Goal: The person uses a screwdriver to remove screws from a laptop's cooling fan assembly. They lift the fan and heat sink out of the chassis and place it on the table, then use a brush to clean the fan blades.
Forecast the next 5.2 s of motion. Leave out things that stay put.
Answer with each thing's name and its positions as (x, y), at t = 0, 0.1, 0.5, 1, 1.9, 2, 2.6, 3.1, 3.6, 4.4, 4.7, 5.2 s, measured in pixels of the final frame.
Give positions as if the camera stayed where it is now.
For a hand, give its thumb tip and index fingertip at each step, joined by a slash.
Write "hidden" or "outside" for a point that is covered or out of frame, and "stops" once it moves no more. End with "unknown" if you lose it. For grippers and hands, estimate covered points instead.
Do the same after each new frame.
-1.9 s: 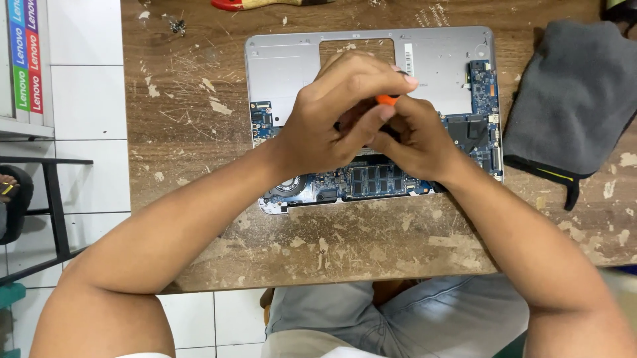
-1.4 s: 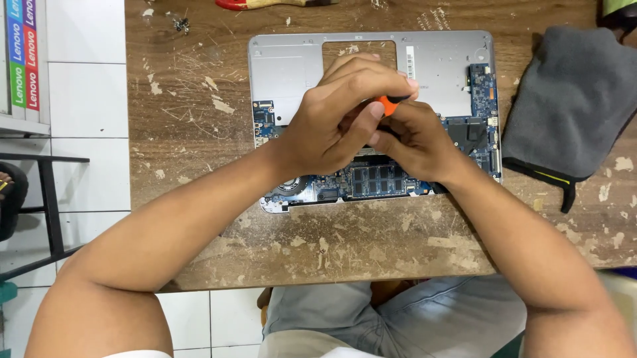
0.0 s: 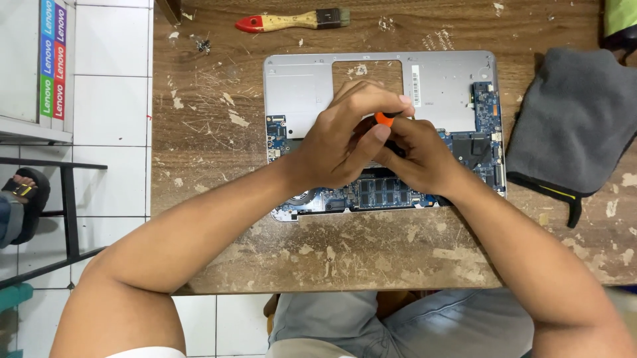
left hand: (386, 131)/(405, 106) (379, 126)/(405, 105) (385, 131)/(412, 109) (401, 139)/(410, 113) (395, 143)/(404, 113) (375, 131)/(402, 109) (382, 133)/(406, 108) (375, 125)/(406, 104) (373, 125)/(402, 103) (362, 127)/(398, 103) (379, 124)/(399, 95) (397, 137)/(398, 105)
right hand: (369, 146)/(367, 141) (369, 148)/(366, 145) (369, 143)/(362, 128) (374, 143)/(374, 151) (374, 141)/(370, 127) (369, 144)/(372, 137) (374, 141)/(367, 132) (367, 150)/(362, 140) (366, 147)/(365, 135) (367, 146)/(368, 135) (374, 139)/(370, 127) (374, 137)/(361, 137)

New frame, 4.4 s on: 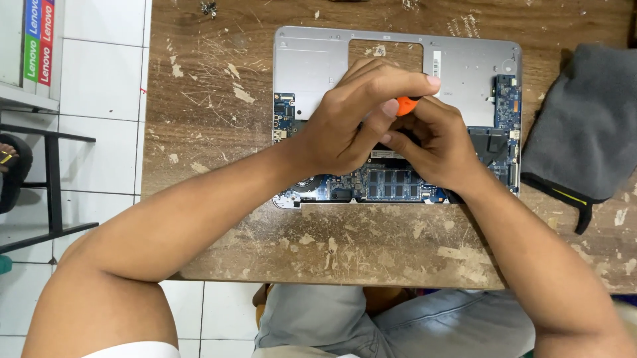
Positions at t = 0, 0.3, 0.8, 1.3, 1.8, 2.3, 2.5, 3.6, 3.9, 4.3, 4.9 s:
orange and black screwdriver: (403, 106) (403, 96) (403, 108) (403, 120) (401, 119) (403, 116) (402, 123) (413, 105) (410, 107) (412, 112) (413, 118)
left hand: (388, 110)/(431, 86) (405, 109)/(431, 77) (424, 125)/(430, 88) (432, 129)/(433, 106) (426, 126)/(429, 108) (410, 121)/(433, 107) (427, 128)/(434, 113) (401, 105)/(440, 88) (417, 114)/(437, 94) (426, 127)/(444, 99) (427, 128)/(449, 98)
right hand: (380, 134)/(383, 123) (390, 128)/(387, 115) (391, 125)/(377, 124) (390, 131)/(383, 126) (392, 134)/(385, 126) (385, 131)/(388, 126) (394, 132)/(393, 134) (386, 133)/(381, 122) (387, 133)/(384, 124) (396, 127)/(391, 130) (401, 127)/(396, 129)

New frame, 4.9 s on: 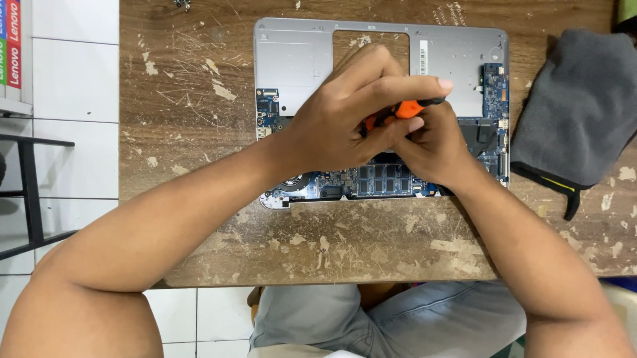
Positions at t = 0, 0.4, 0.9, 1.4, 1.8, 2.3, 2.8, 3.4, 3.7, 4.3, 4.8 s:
orange and black screwdriver: (403, 110) (395, 91) (387, 103) (399, 104) (395, 97) (393, 105) (397, 109) (401, 100) (404, 105) (404, 109) (395, 101)
left hand: (419, 120)/(440, 89) (403, 98)/(432, 82) (416, 129)/(411, 96) (411, 121)/(413, 99) (389, 100)/(416, 88) (414, 118)/(397, 92) (416, 126)/(404, 109) (411, 111)/(412, 95) (416, 122)/(407, 102) (420, 128)/(405, 106) (409, 115)/(406, 104)
right hand: (391, 120)/(386, 123) (379, 122)/(363, 109) (385, 117)/(369, 117) (378, 116)/(368, 118) (381, 119)/(368, 119) (381, 118)/(370, 122) (378, 122)/(367, 119) (376, 126)/(368, 122) (386, 118)/(368, 121) (374, 124)/(369, 124) (374, 131)/(384, 133)

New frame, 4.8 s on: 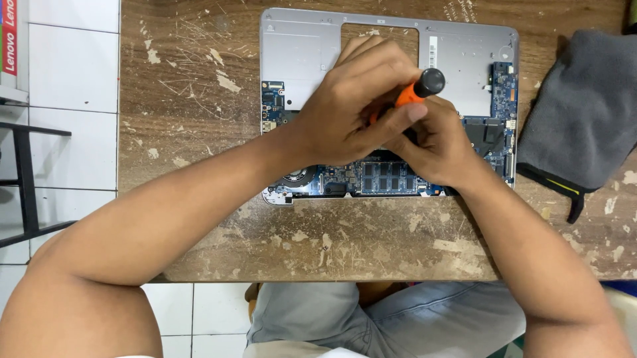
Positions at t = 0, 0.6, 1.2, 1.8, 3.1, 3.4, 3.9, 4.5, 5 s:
orange and black screwdriver: (405, 97) (412, 83) (407, 98) (401, 98) (407, 110) (400, 96) (406, 101) (417, 90) (412, 98)
left hand: (422, 112)/(417, 100) (409, 94)/(432, 63) (421, 111)/(422, 88) (412, 106)/(413, 101) (429, 121)/(406, 103) (411, 113)/(437, 86) (425, 119)/(431, 80) (417, 103)/(432, 69) (432, 112)/(419, 82)
right hand: (380, 128)/(391, 130) (385, 122)/(374, 110) (384, 128)/(392, 131) (381, 129)/(387, 129) (385, 117)/(376, 109) (395, 114)/(389, 120) (394, 116)/(376, 110) (387, 117)/(382, 89) (388, 119)/(386, 97)

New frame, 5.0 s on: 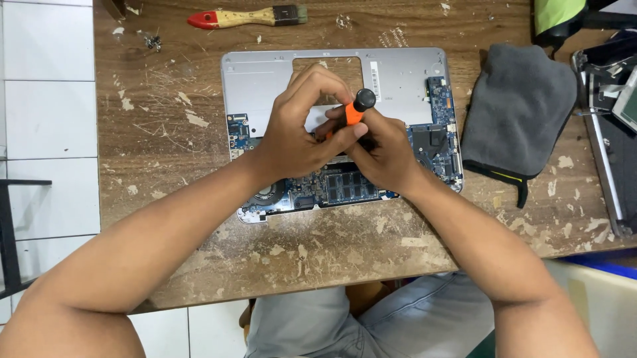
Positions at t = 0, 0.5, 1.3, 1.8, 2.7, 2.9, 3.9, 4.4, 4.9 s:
orange and black screwdriver: (351, 116) (346, 121) (346, 113) (341, 111) (353, 114) (381, 114) (420, 172) (422, 172) (408, 180)
left hand: (364, 127)/(351, 104) (369, 130)/(355, 109) (354, 118)/(364, 103) (348, 112)/(368, 92) (324, 79)/(358, 83) (340, 90)/(357, 108) (365, 171)/(369, 156) (361, 173)/(368, 168) (363, 172)/(372, 161)
right hand: (338, 135)/(334, 117) (331, 136)/(328, 120) (329, 143)/(328, 130) (334, 135)/(325, 119) (331, 130)/(331, 116) (355, 134)/(365, 95) (393, 186)/(449, 166) (396, 183)/(451, 165) (380, 190)/(432, 171)

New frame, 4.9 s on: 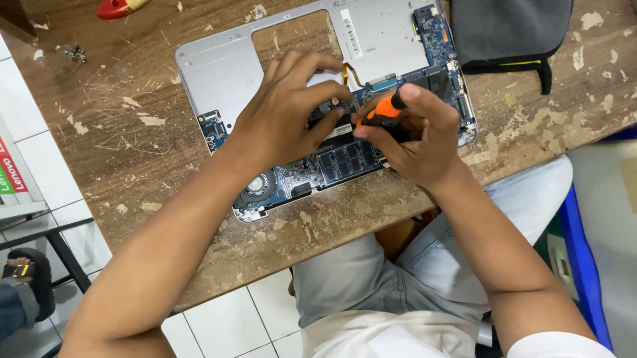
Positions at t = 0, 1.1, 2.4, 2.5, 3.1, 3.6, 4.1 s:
left hand: (339, 117)/(345, 102) (375, 114)/(397, 98) (401, 128)/(395, 101) (376, 107)/(396, 95) (385, 113)/(397, 96) (393, 127)/(400, 103) (396, 127)/(398, 107)
right hand: (360, 131)/(400, 89) (367, 129)/(346, 110) (362, 119)/(359, 116) (369, 122)/(370, 121) (367, 129)/(352, 113) (360, 128)/(356, 120) (365, 129)/(361, 113)

